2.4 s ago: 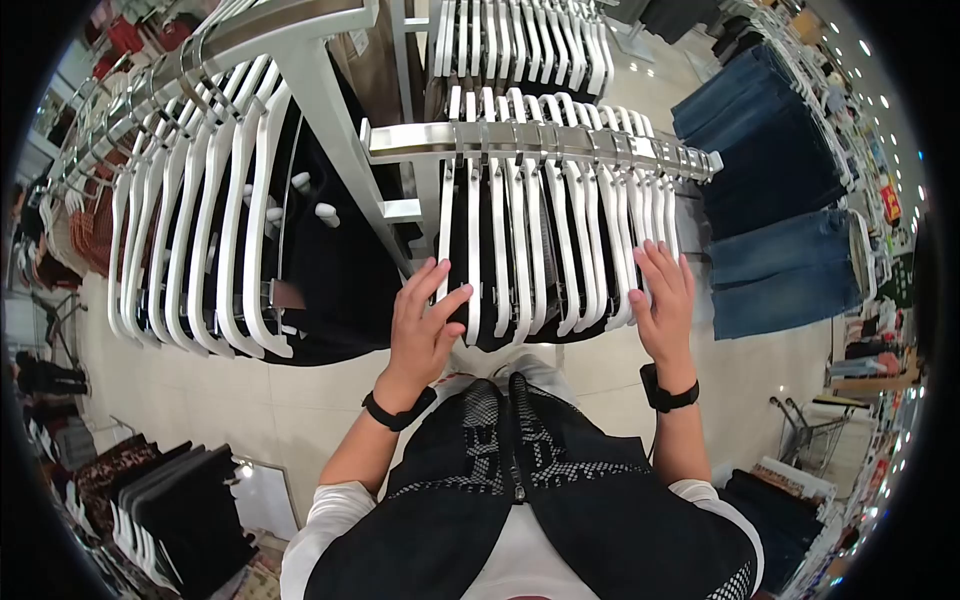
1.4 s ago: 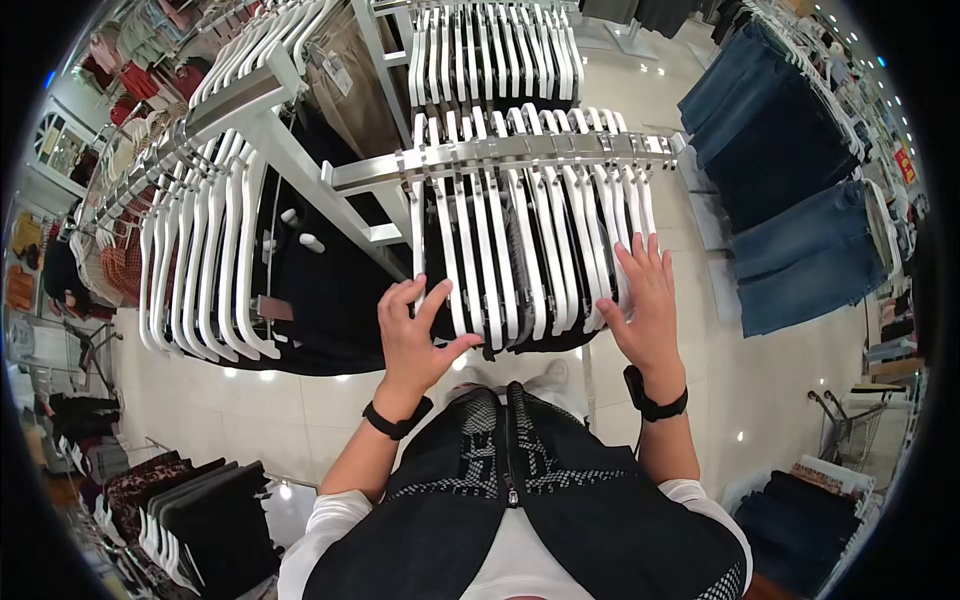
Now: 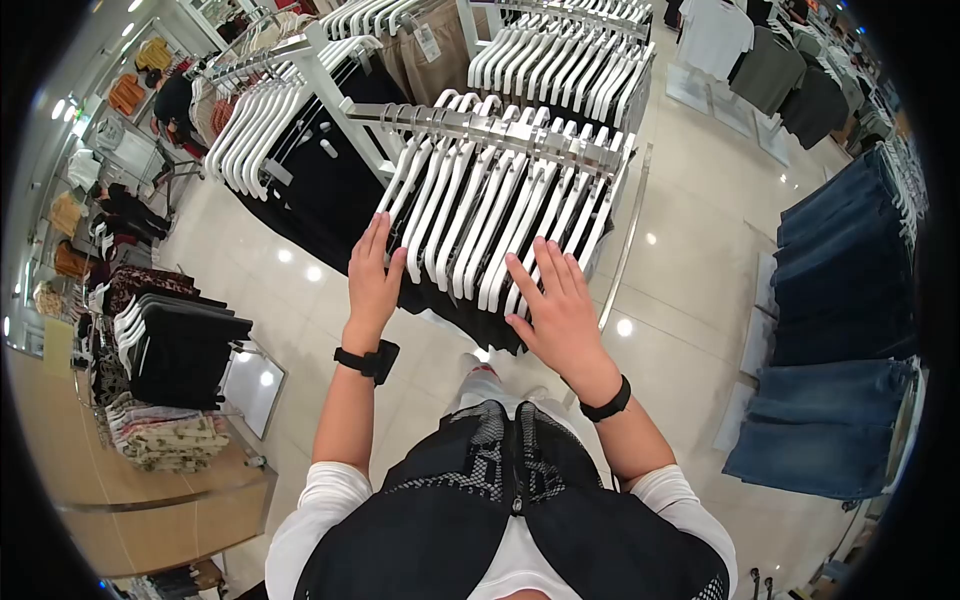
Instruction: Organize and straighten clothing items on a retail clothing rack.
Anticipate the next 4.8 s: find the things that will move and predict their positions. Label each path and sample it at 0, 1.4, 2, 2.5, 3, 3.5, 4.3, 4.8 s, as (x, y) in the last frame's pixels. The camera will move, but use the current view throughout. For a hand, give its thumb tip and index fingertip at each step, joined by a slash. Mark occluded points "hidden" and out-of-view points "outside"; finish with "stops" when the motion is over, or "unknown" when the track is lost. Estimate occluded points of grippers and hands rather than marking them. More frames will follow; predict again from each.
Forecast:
left hand: (403, 249)/(386, 215) (387, 246)/(385, 216) (387, 258)/(387, 219) (392, 249)/(387, 216) (390, 243)/(386, 218) (387, 242)/(381, 214) (374, 239)/(375, 210) (390, 247)/(393, 217)
right hand: (515, 317)/(511, 257) (490, 263)/(512, 228) (482, 254)/(514, 229) (511, 281)/(523, 240) (517, 286)/(525, 244) (518, 289)/(529, 234) (518, 246)/(522, 213) (510, 247)/(521, 226)

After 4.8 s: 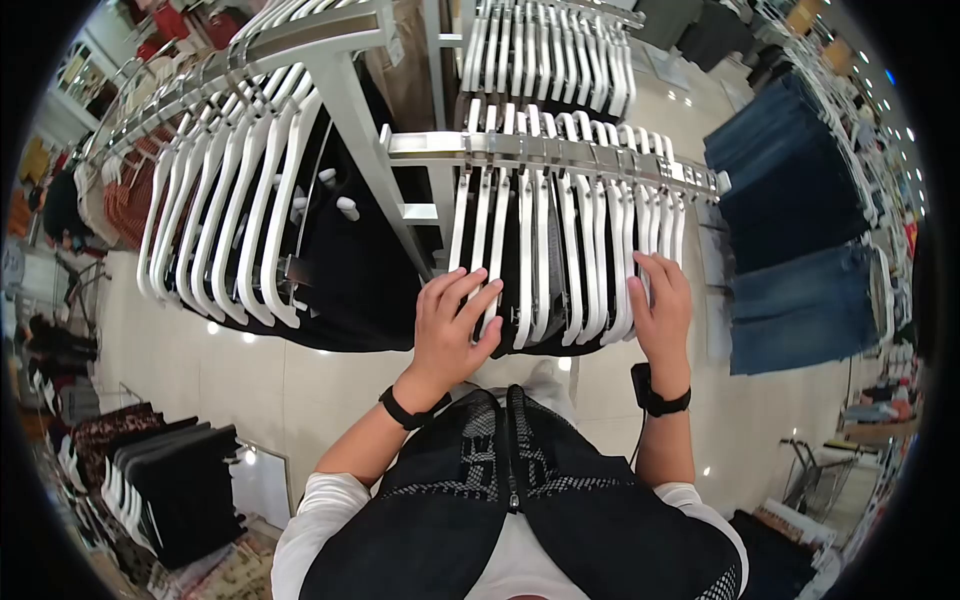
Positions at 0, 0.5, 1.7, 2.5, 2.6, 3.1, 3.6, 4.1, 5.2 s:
left hand: (494, 321)/(497, 285) (508, 331)/(505, 278) (566, 322)/(541, 282) (597, 328)/(597, 280) (599, 332)/(605, 284) (613, 345)/(627, 297) (638, 331)/(631, 279) (641, 329)/(621, 289) (671, 314)/(672, 279)
right hand: (635, 280)/(639, 257) (636, 278)/(638, 259) (626, 331)/(645, 269) (620, 328)/(639, 266) (621, 331)/(637, 270) (635, 344)/(643, 293) (691, 346)/(698, 304) (707, 349)/(711, 315) (707, 328)/(714, 293)

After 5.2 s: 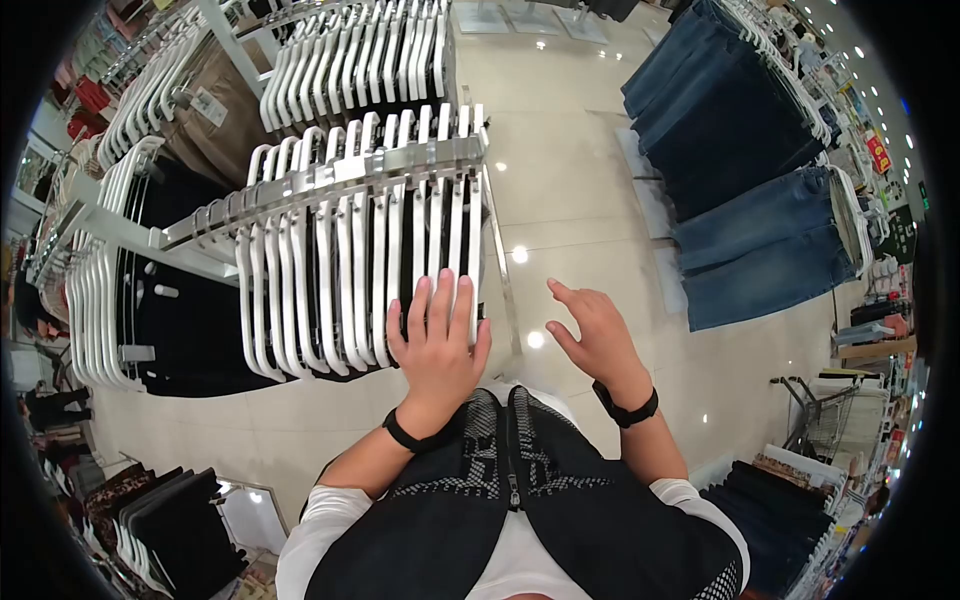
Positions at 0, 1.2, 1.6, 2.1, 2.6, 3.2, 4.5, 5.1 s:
gray pants on a white hanger: (447, 54) (447, 54) (447, 54) (447, 54) (447, 54) (455, 34) (439, 35) (444, 30)
left hand: (480, 322)/(463, 283) (556, 217)/(558, 189) (558, 126)/(550, 100) (491, 84)/(479, 64) (457, 67)/(432, 67) (447, 65)/(422, 78) (420, 74)/(402, 84) (435, 62)/(408, 89)
right hand: (553, 326)/(551, 282) (603, 180)/(589, 161) (611, 126)/(601, 113) (549, 66)/(538, 57) (477, 5)/outside outside outside outside

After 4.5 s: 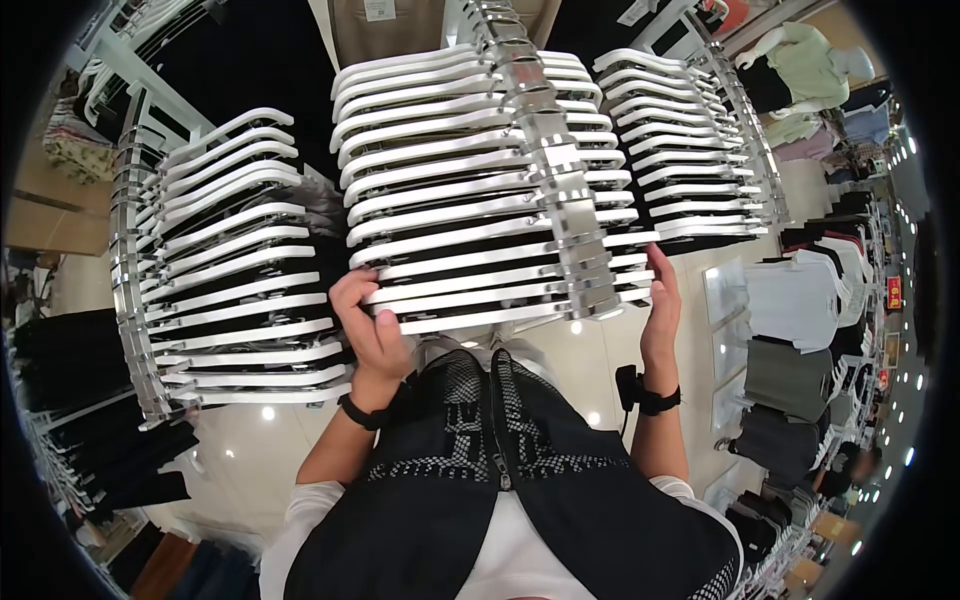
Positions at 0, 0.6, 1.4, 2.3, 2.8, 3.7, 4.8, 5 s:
gray pants on a white hanger: (518, 315) (488, 315) (500, 304) (513, 297) (520, 304) (508, 303) (508, 303) (509, 295)
left hand: (384, 310)/(373, 281) (396, 334)/(358, 295) (396, 332)/(369, 283) (388, 312)/(352, 269) (391, 321)/(368, 268) (587, 345)/(575, 294) (568, 318)/(577, 257) (562, 315)/(571, 256)
right hand: (657, 280)/(650, 246) (641, 287)/(657, 230) (655, 269)/(648, 230) (645, 260)/(650, 222) (646, 272)/(650, 236) (683, 316)/(683, 271) (653, 304)/(653, 262) (647, 298)/(652, 259)

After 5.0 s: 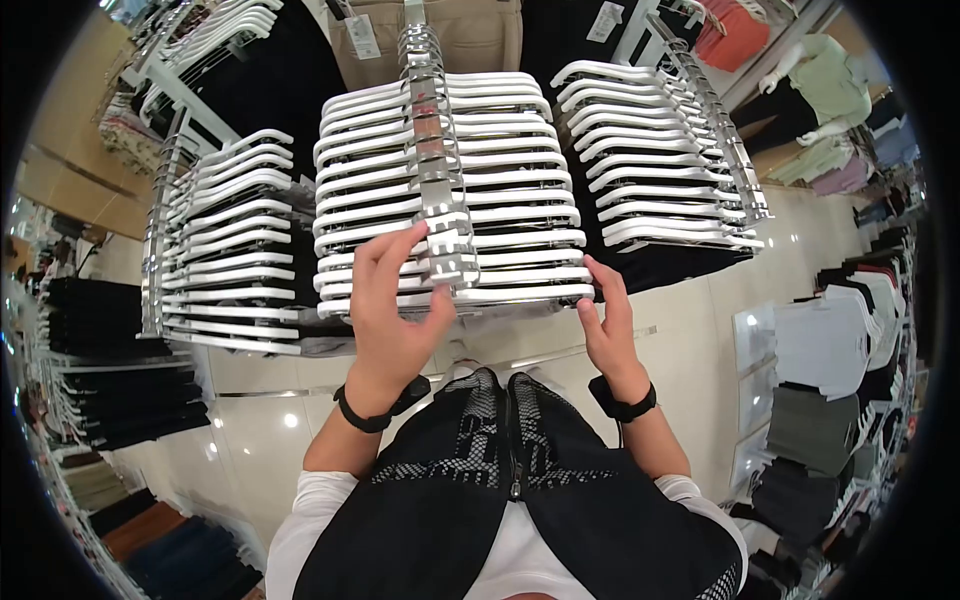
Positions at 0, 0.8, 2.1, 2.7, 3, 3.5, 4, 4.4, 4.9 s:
gray pants on a white hanger: (462, 298) (459, 305) (458, 306) (470, 352) (465, 335) (462, 302) stops
left hand: (434, 287)/(420, 226) (437, 287)/(417, 232) (410, 309)/(407, 289) (409, 349)/(407, 343) (402, 329)/(399, 324) (407, 299)/(410, 287) (407, 289)/(407, 282) (405, 300)/(402, 282) (399, 281)/(411, 259)
right hand: (577, 299)/(587, 260) (571, 293)/(582, 254) (565, 298)/(569, 281) (561, 368)/(572, 354) (570, 350)/(582, 340) (567, 300)/(574, 282) (561, 298)/(565, 263) (560, 302)/(560, 269) (547, 299)/(553, 254)

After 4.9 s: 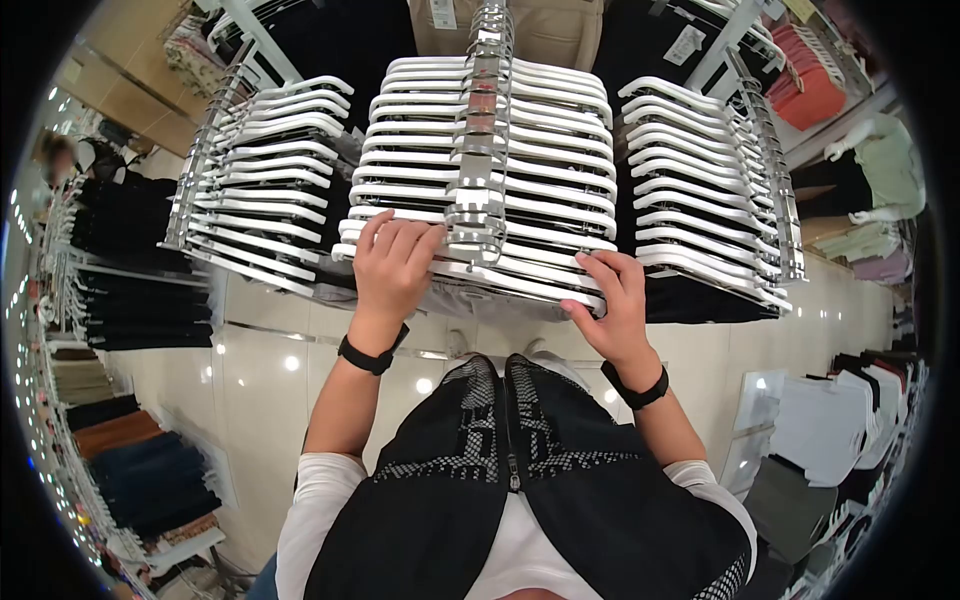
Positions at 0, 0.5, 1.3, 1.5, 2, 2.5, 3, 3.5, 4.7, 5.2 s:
gray pants on a white hanger: (477, 285) (469, 279) (470, 281) (477, 279) (502, 287) (492, 288) (475, 283) (469, 284) (510, 299) (510, 299)
left hand: (424, 248)/(440, 229) (432, 264)/(445, 210) (439, 270)/(447, 199) (433, 256)/(446, 196) (444, 250)/(441, 217) (436, 274)/(433, 234) (428, 259)/(429, 218) (423, 264)/(442, 225) (717, 346)/(741, 348) (747, 309)/(769, 301)
right hand: (565, 303)/(581, 259) (549, 299)/(579, 255) (592, 269)/(612, 227) (617, 252)/(612, 218) (601, 242)/(610, 191) (586, 223)/(611, 167) (587, 228)/(603, 182) (619, 266)/(620, 229) (769, 380)/(777, 356) (796, 309)/(802, 276)

